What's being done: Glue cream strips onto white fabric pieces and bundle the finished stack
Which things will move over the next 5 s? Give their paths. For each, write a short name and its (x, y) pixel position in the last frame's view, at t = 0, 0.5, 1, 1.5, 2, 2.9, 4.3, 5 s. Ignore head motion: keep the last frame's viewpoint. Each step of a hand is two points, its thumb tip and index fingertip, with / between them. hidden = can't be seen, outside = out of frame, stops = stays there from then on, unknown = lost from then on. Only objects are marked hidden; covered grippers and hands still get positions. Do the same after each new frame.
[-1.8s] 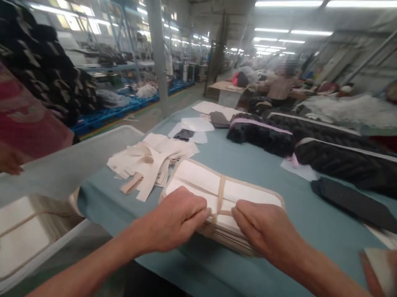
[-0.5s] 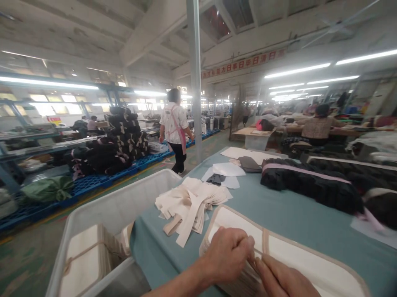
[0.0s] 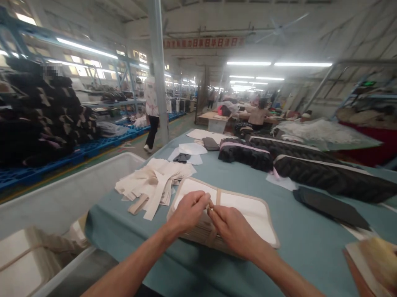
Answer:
beige fabric tie strip: (214, 208) (213, 204) (214, 205) (217, 202) (221, 202) (223, 203) (222, 206) (225, 208)
left hand: (211, 193)/(206, 208) (211, 197)/(201, 210) (210, 196)/(211, 208) (212, 217)/(214, 215) (215, 215)/(218, 217) (223, 211)/(219, 219) (223, 218)/(218, 226) (224, 211)/(214, 220)
right hand: (209, 208)/(214, 226) (208, 209)/(206, 222) (211, 209)/(209, 228) (214, 207)/(216, 224) (216, 204)/(223, 221) (229, 199)/(233, 220) (223, 180)/(232, 203) (235, 212)/(233, 214)

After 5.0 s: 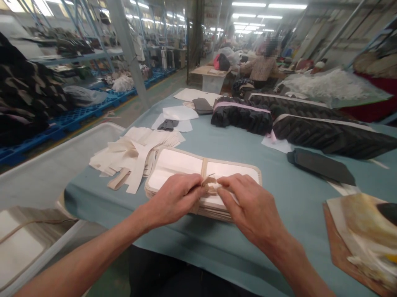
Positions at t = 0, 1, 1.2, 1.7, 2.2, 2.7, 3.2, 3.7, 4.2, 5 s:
beige fabric tie strip: (207, 183) (204, 183) (204, 182) (205, 182) (199, 177) (205, 180) (203, 178) stops
left hand: (205, 187)/(192, 198) (207, 188)/(199, 195) (208, 188)/(200, 194) (207, 188)/(200, 195) (198, 190)/(198, 193) (211, 184)/(207, 182) (206, 179)/(199, 186) (208, 178)/(197, 182) (204, 179)/(198, 185) (202, 183)/(193, 188)
right hand: (217, 187)/(216, 188) (212, 181)/(227, 197) (214, 177)/(221, 188) (213, 183)/(208, 173) (195, 182)/(201, 185) (211, 179)/(220, 188) (208, 176)/(215, 187) (209, 174)/(215, 185) (204, 168)/(210, 175) (202, 164)/(209, 174)

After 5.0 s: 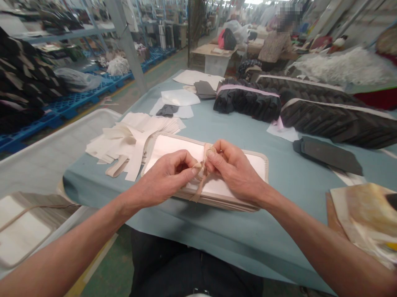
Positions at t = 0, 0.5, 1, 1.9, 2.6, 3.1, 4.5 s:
beige fabric tie strip: (203, 168) (203, 171) (204, 172) (206, 174) (203, 177) (199, 166) (199, 178)
left hand: (203, 172)/(193, 177) (202, 174)/(195, 179) (202, 176)/(194, 182) (205, 179)/(196, 185) (201, 183)/(198, 191) (200, 178)/(193, 187) (197, 196)/(197, 206)
right hand: (203, 151)/(211, 161) (200, 148)/(209, 159) (200, 145)/(211, 157) (202, 140)/(213, 150) (196, 146)/(208, 156) (186, 145)/(198, 150) (192, 142)/(199, 150)

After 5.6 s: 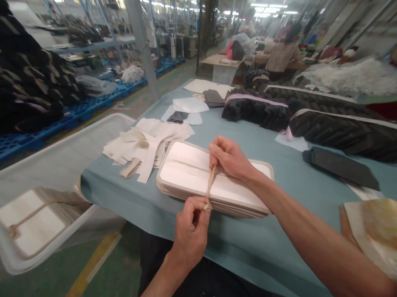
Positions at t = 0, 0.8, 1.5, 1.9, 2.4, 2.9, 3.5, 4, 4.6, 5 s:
beige fabric tie strip: (209, 189) (210, 178) (209, 177) (209, 184) (210, 191) (211, 190) (216, 184) (213, 181) (208, 182) (207, 176)
left hand: (206, 207)/(207, 216) (205, 207)/(203, 215) (203, 201)/(201, 216) (202, 209)/(204, 217) (202, 210)/(206, 213) (201, 212)/(202, 219) (204, 191)/(194, 195) (204, 177)/(196, 180) (203, 169)/(198, 176) (204, 171)/(202, 176)
right hand: (201, 146)/(214, 154) (198, 154)/(214, 156) (204, 155)/(214, 156) (204, 159)/(215, 160) (213, 167)/(222, 170) (218, 173)/(222, 179) (222, 170)/(226, 177) (224, 182)/(234, 197) (211, 171)/(220, 189) (200, 184)/(205, 185)

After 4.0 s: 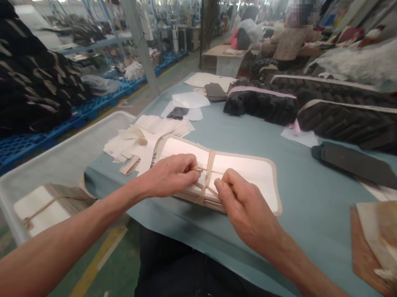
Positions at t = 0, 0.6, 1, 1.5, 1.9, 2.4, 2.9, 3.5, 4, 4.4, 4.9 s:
beige fabric tie strip: (207, 180) (201, 181) (200, 175) (203, 172) (210, 173) (210, 176) (206, 174) (209, 178) (212, 172) (210, 168) (210, 172)
left hand: (198, 175)/(190, 179) (196, 167)/(191, 174) (197, 169)/(196, 175) (203, 186)/(206, 179) (209, 183)/(205, 182) (205, 183)/(206, 184) (208, 186)/(206, 192) (214, 189)/(203, 195) (214, 183)/(199, 195) (215, 178)/(200, 193) (213, 178)/(203, 192)
right hand: (216, 182)/(227, 198) (204, 169)/(214, 188) (192, 183)/(199, 183) (197, 176)/(203, 183) (209, 174)/(218, 184) (211, 165)/(219, 178) (204, 160)/(210, 182) (196, 137)/(210, 161) (227, 166)/(223, 165) (219, 185)/(217, 189) (230, 187)/(230, 194)

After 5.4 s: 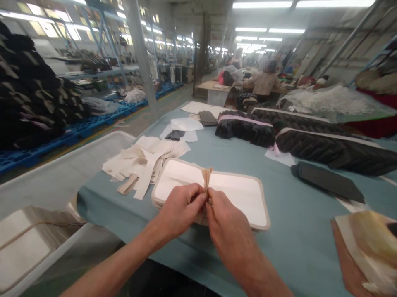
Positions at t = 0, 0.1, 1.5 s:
right hand: (210, 203)/(201, 193) (211, 204)/(200, 199) (205, 198)/(208, 202)

